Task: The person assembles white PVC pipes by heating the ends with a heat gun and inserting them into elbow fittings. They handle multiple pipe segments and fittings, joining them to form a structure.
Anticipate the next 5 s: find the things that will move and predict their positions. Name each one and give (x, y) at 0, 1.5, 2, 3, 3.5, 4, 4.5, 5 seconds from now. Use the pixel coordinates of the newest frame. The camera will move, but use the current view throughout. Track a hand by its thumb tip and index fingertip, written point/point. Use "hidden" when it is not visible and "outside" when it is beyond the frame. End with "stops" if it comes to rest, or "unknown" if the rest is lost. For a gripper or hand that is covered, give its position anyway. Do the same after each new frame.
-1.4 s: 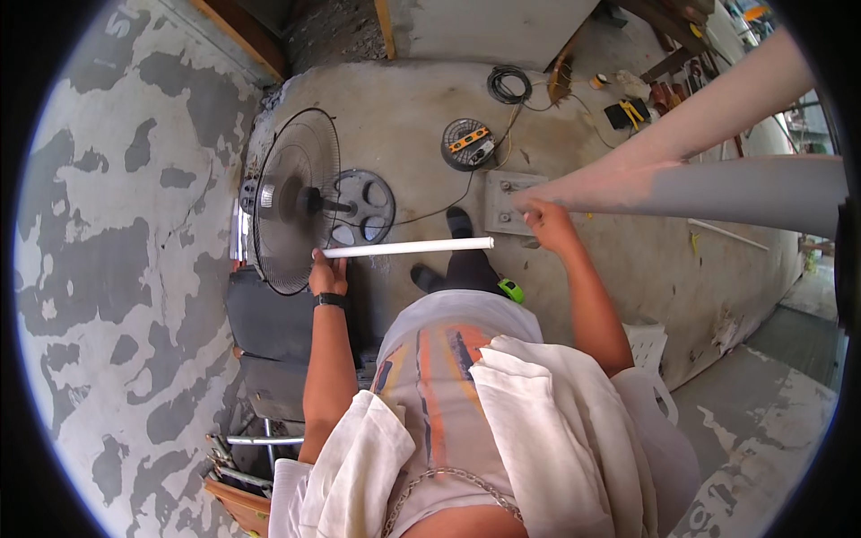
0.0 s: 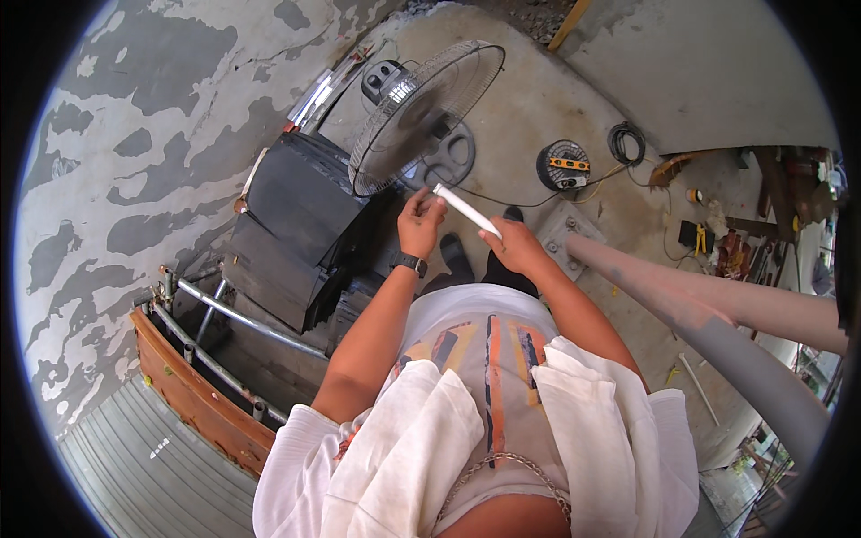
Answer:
left hand: (441, 200)/(428, 190) (444, 192)/(445, 183) (431, 185)/(441, 182) (436, 188)/(439, 191) (439, 197)/(441, 201) (442, 194)/(445, 197) (461, 212)/(462, 216) (465, 211)/(460, 211)
right hand: (482, 233)/(491, 231) (481, 232)/(484, 239) (481, 223)/(482, 236) (494, 242)/(501, 238) (513, 258)/(520, 248) (517, 259)/(526, 248) (526, 270)/(536, 261) (515, 262)/(521, 256)

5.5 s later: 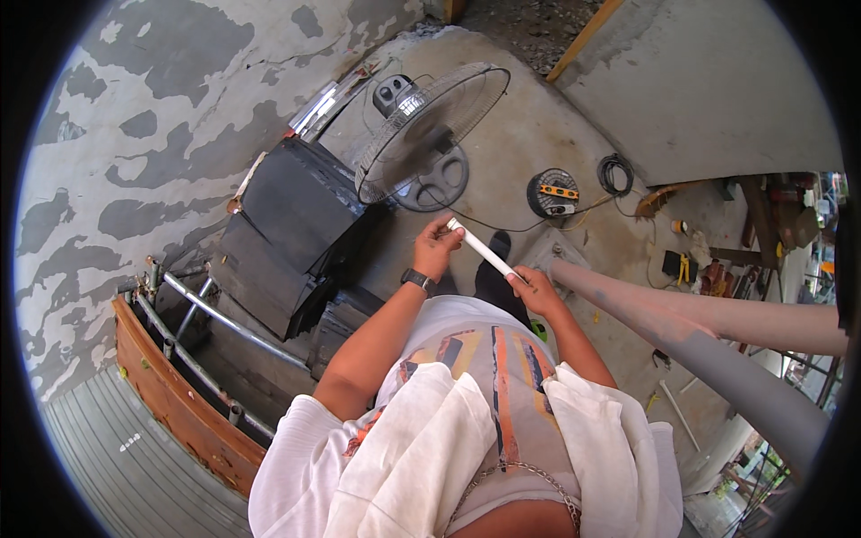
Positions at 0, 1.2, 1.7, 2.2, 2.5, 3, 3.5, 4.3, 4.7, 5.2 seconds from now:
white PVC pipe segment: (487, 252) (488, 252) (496, 255) (486, 251) (480, 246) (485, 250) (485, 249) (525, 228) (503, 237) (521, 260)
left hand: (462, 231)/(452, 215) (470, 232)/(448, 216) (484, 241)/(467, 217) (468, 232)/(449, 210) (453, 219)/(433, 205) (456, 221)/(432, 207) (455, 218)/(437, 211) (408, 274)/(407, 278) (419, 227)/(421, 229) (410, 240)/(411, 242)
right hand: (508, 277)/(510, 281) (500, 274)/(507, 281) (502, 272)/(506, 261) (497, 274)/(505, 268) (501, 275)/(510, 272) (504, 276)/(513, 274) (503, 277)/(513, 273) (523, 266)/(529, 252) (520, 266)/(525, 248) (517, 272)/(520, 256)

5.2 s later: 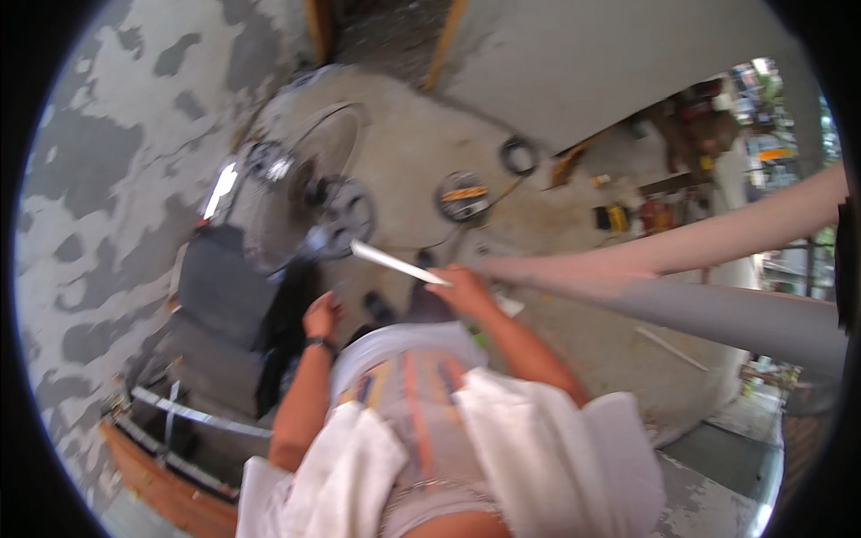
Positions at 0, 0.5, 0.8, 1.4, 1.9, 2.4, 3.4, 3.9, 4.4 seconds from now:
white PVC pipe segment: (430, 277) (429, 285) (436, 286) (430, 292) (419, 299) (418, 297) (412, 289) stops
left hand: (328, 292)/(330, 294) (335, 283)/(340, 286) (329, 270)/(335, 270) (354, 279)/(357, 272) (361, 268)/(370, 268) (346, 257)/(352, 269) (350, 254)/(353, 267) (355, 262)/(357, 265) (347, 261)/(341, 258)
right hand: (430, 289)/(429, 273) (423, 295)/(420, 276) (430, 294)/(429, 277) (430, 304)/(428, 288) (448, 321)/(450, 299) (481, 318)/(481, 314) (483, 314)/(485, 301) (481, 315)/(483, 305) (484, 316)/(481, 312)

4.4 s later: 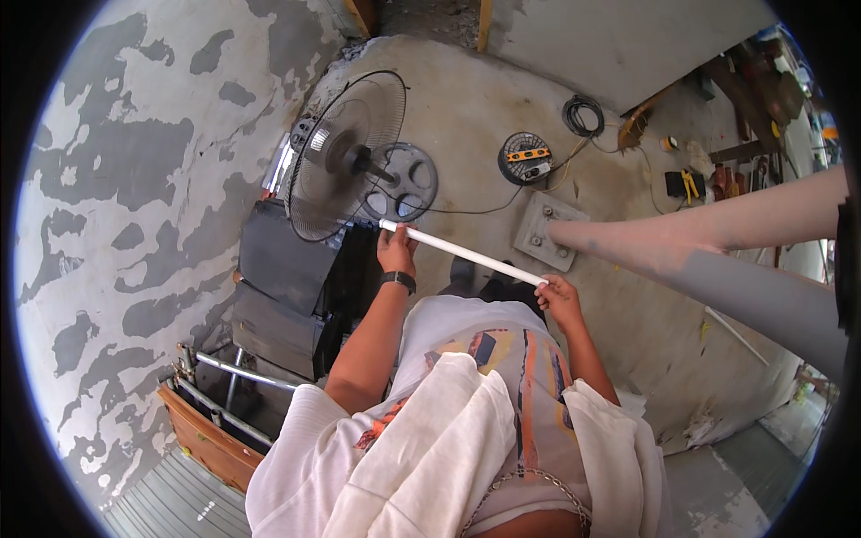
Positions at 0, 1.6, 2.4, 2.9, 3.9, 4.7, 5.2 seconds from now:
white PVC pipe segment: (464, 253) (459, 261) (462, 251) (448, 264) (448, 268) (464, 243) (464, 254)
left hand: (399, 224)/(394, 221) (389, 224)/(376, 221) (384, 220)/(386, 222) (443, 235)/(451, 243) (452, 233)/(459, 244) (486, 270)/(485, 274) (390, 283)/(392, 284)
right hand: (541, 284)/(539, 279) (538, 290)/(534, 292) (533, 273)/(533, 268) (444, 295)/(443, 267) (443, 298)/(440, 272) (465, 259)/(465, 241) (466, 265)/(468, 254)

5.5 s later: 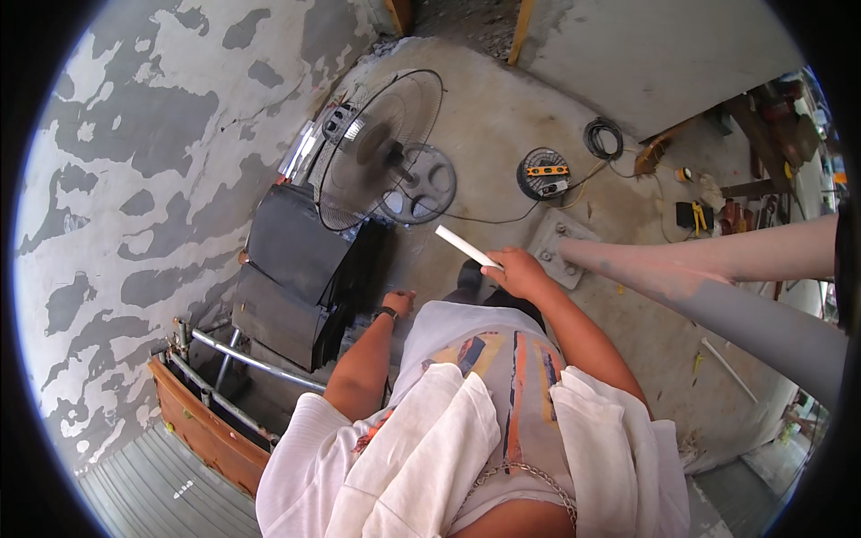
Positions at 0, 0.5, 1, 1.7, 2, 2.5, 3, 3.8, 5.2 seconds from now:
white PVC pipe segment: (486, 260) (482, 263) (483, 261) (495, 272) (487, 265) (482, 262) (481, 259) (486, 260) (516, 255)
left hand: (413, 292)/(412, 297) (416, 282)/(411, 287) (415, 242)/(422, 237) (431, 233)/(436, 237) (421, 226)/(426, 229) (418, 224)/(422, 228) (414, 221)/(419, 225) (425, 220)/(429, 225) (514, 280)/(518, 257)
right hand: (485, 272)/(487, 260) (480, 274)/(482, 258) (479, 271)/(482, 257) (490, 280)/(494, 260) (550, 280)/(559, 267) (563, 361)/(564, 371) (567, 329)/(567, 332) (558, 340)/(558, 342) (560, 345)/(558, 348)

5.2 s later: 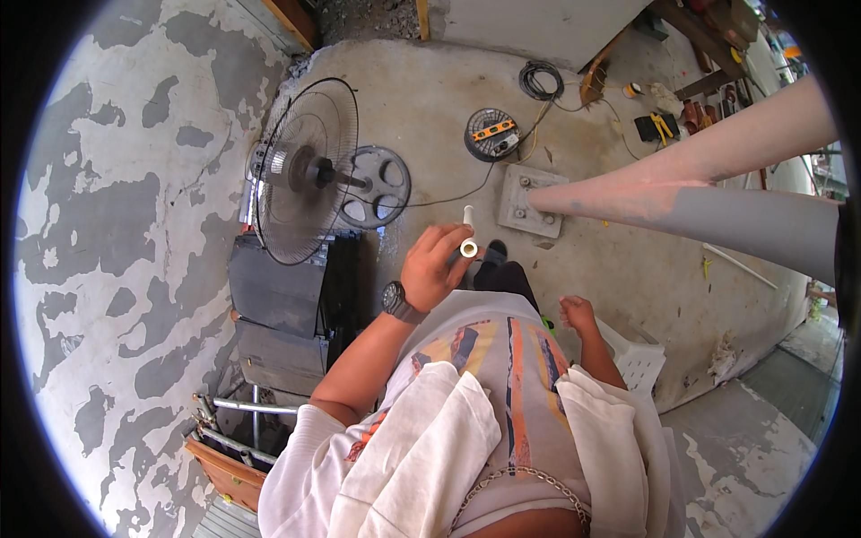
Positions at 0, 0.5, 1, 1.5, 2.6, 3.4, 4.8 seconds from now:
white PVC pipe segment: (468, 229) (479, 228) (537, 282) (532, 269) (491, 237) (500, 234) (495, 246)
left hand: (476, 254)/(469, 230) (487, 265)/(483, 234) (540, 369)/(556, 353) (537, 327)/(543, 290) (505, 284)/(494, 245) (515, 272)/(491, 246) (529, 279)/(493, 255)
right hand: (560, 298)/(559, 301) (560, 296)/(560, 301) (558, 293)/(558, 297) (558, 299)/(559, 302) (552, 292)/(552, 296) (554, 289)/(562, 285) (494, 248)/(486, 224)

